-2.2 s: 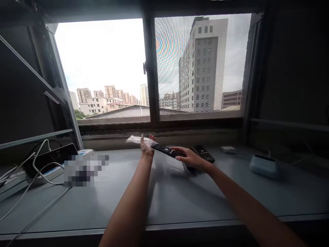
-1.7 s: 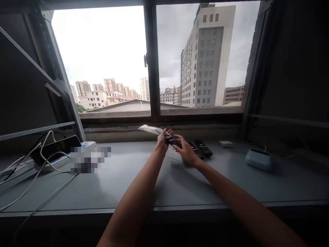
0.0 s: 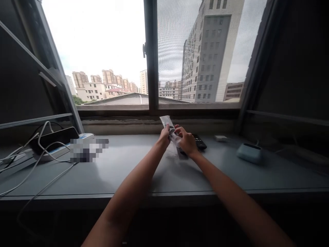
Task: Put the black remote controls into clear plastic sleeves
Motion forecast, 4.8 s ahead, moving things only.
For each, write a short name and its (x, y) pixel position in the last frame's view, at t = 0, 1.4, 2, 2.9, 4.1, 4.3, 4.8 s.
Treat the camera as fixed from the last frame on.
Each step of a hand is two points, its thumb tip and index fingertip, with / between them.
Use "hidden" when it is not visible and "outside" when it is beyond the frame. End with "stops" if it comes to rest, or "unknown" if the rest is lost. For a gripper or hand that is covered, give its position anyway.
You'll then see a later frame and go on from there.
black remote control: (172, 132) (128, 147) (131, 147) stops
clear plastic sleeve: (170, 129) (128, 147) (131, 147) stops
clear plastic sleeve: hidden (167, 143) (179, 137) (177, 137) (168, 135) (164, 133) (170, 135)
left hand: (168, 124)/(174, 124) (142, 139)/(143, 137) (179, 136)/(176, 141) (177, 139)/(174, 141) (162, 123)/(170, 130) (160, 123)/(164, 128) (142, 124)/(143, 122)
right hand: (177, 137)/(174, 133) (168, 145)/(165, 149) (181, 137)/(177, 139) (180, 138)/(182, 138) (175, 141)/(169, 134) (176, 140)/(170, 132) (178, 139)/(173, 132)

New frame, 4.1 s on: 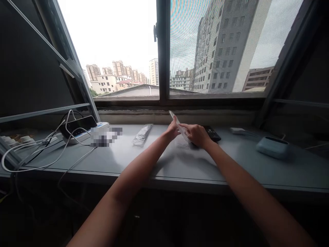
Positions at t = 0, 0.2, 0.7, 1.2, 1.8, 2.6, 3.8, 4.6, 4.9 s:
black remote control: (212, 134) (212, 134) (212, 134) (212, 134) (212, 134) (212, 134) (212, 134) (209, 131) (194, 119)
clear plastic sleeve: (178, 124) (175, 122) (181, 125) (174, 128) (174, 128) (174, 127) (169, 119) (157, 122) (153, 120)
left hand: (174, 112)/(181, 120) (171, 112)/(175, 117) (153, 112)/(153, 111) (70, 127)/(81, 126) (81, 128)/(85, 128) (77, 125)/(82, 121) (161, 112)/(173, 113) (151, 119)/(159, 117) (145, 117)/(155, 114)
right hand: (187, 130)/(180, 123) (188, 130)/(181, 121) (189, 129)/(184, 122) (186, 132)/(178, 124) (186, 133)/(179, 125) (186, 132)/(179, 124) (181, 133)/(179, 122) (211, 134)/(210, 132) (199, 125)/(195, 119)

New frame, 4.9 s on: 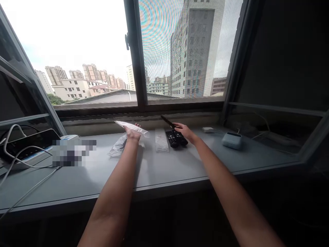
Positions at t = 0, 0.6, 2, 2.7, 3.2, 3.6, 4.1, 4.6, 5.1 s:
black remote control: (171, 124) (160, 135) (156, 128) (162, 129) (163, 131) (162, 131) (145, 137) (138, 140) (130, 144)
clear plastic sleeve: (132, 128) hidden (151, 123) (160, 127) (161, 127) (160, 129) (144, 136) (137, 139) (130, 144)
right hand: (176, 129)/(173, 124) (167, 139)/(161, 133) (158, 140)/(159, 124) (164, 133)/(161, 124) (167, 134)/(166, 130) (167, 134)/(162, 129) (163, 140)/(157, 143) (160, 150)/(159, 146) (161, 148)/(160, 148)

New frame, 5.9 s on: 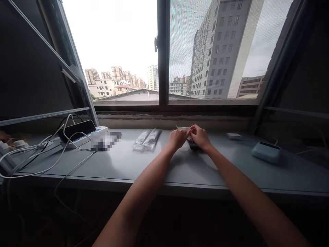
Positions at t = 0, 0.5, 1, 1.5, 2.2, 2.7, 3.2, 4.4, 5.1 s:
clear plastic sleeve: (184, 131) (187, 129) (190, 129) (190, 132) (193, 130) (195, 131) (188, 129) (157, 125) (158, 127)
left hand: (189, 131)/(185, 137) (194, 134)/(190, 135) (192, 134)/(190, 134) (189, 134)/(189, 139) (185, 131)/(184, 132) (188, 135)/(185, 136) (178, 121)/(183, 125) (151, 120)/(157, 119) (147, 121)/(153, 120)
right hand: (189, 132)/(188, 131) (188, 126)/(194, 132) (189, 126)/(194, 132) (189, 130)/(189, 132) (186, 132)/(188, 131) (193, 133)/(192, 129) (193, 130)/(186, 124) (196, 133)/(196, 132) (200, 138)/(201, 136)

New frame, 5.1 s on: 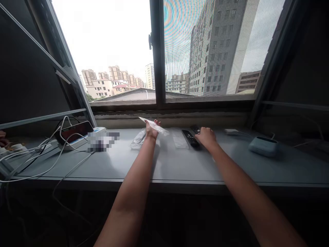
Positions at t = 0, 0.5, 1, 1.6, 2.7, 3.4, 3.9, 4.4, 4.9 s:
black remote control: (198, 133) (179, 134) (179, 133) (171, 131) (179, 126) (176, 131) (177, 133) (161, 134) (157, 138)
clear plastic sleeve: (154, 126) (148, 128) (148, 126) (156, 118) (176, 122) (173, 128) (174, 131) (160, 133) (157, 139)
left hand: (145, 120)/(151, 118) (140, 126)/(147, 123) (141, 124)/(149, 121) (153, 119)/(162, 117) (170, 119)/(179, 122) (169, 123)/(175, 121) (174, 129)/(177, 129) (162, 124)/(162, 124) (110, 119)/(112, 116)
right hand: (198, 135)/(199, 133) (185, 135)/(176, 133) (184, 134)/(177, 132) (174, 137)/(175, 124) (179, 133)/(178, 119) (181, 137)/(175, 125) (183, 135)/(177, 134) (176, 144)/(166, 145) (174, 141)/(168, 142)

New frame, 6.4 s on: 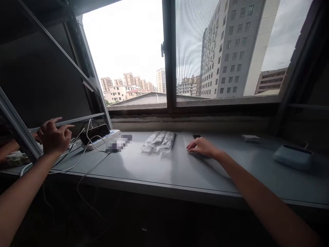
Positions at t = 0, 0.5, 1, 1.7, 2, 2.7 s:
clear plastic sleeve: (191, 144) (192, 143) (194, 142) (194, 135) (194, 137) (193, 134)
left hand: (73, 132)/(78, 127) (101, 111)/(104, 110) (104, 116)/(105, 117) (197, 138)/(195, 143) (192, 140)/(192, 143) (191, 140)/(191, 141)
right hand: (188, 152)/(187, 152) (191, 149)/(188, 151) (193, 139)/(192, 139) (197, 135)/(196, 133) (197, 138)/(194, 135) (194, 138)/(194, 131)

